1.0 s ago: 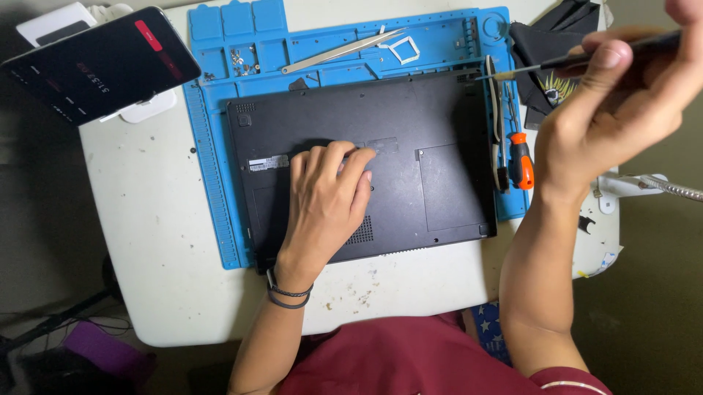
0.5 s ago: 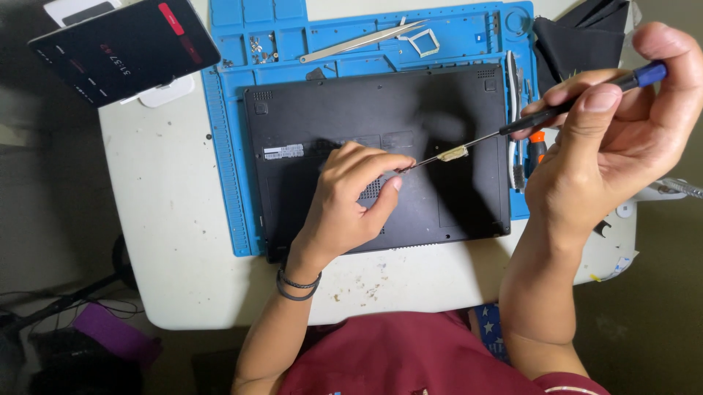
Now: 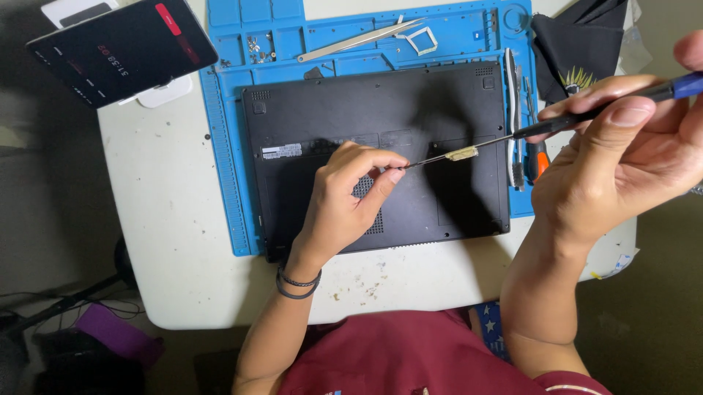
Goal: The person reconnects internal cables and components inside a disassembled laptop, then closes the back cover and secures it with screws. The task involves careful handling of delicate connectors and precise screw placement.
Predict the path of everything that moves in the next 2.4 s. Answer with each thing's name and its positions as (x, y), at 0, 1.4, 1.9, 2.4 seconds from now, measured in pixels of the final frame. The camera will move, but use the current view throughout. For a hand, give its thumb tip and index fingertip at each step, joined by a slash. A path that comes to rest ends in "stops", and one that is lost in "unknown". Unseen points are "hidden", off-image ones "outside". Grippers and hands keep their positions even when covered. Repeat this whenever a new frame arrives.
black precision screwdriver with blue cap: (555, 125) (665, 110) (629, 68) (603, 47)
tiny black screw: (404, 167) (539, 111) (527, 75) (507, 71)
left hand: (399, 171)/(403, 169) (506, 148)/(501, 81) (502, 158)/(499, 102) (501, 160)/(499, 101)
right hand: (642, 97)/(683, 48) outside (688, 59)/outside (655, 29)/outside

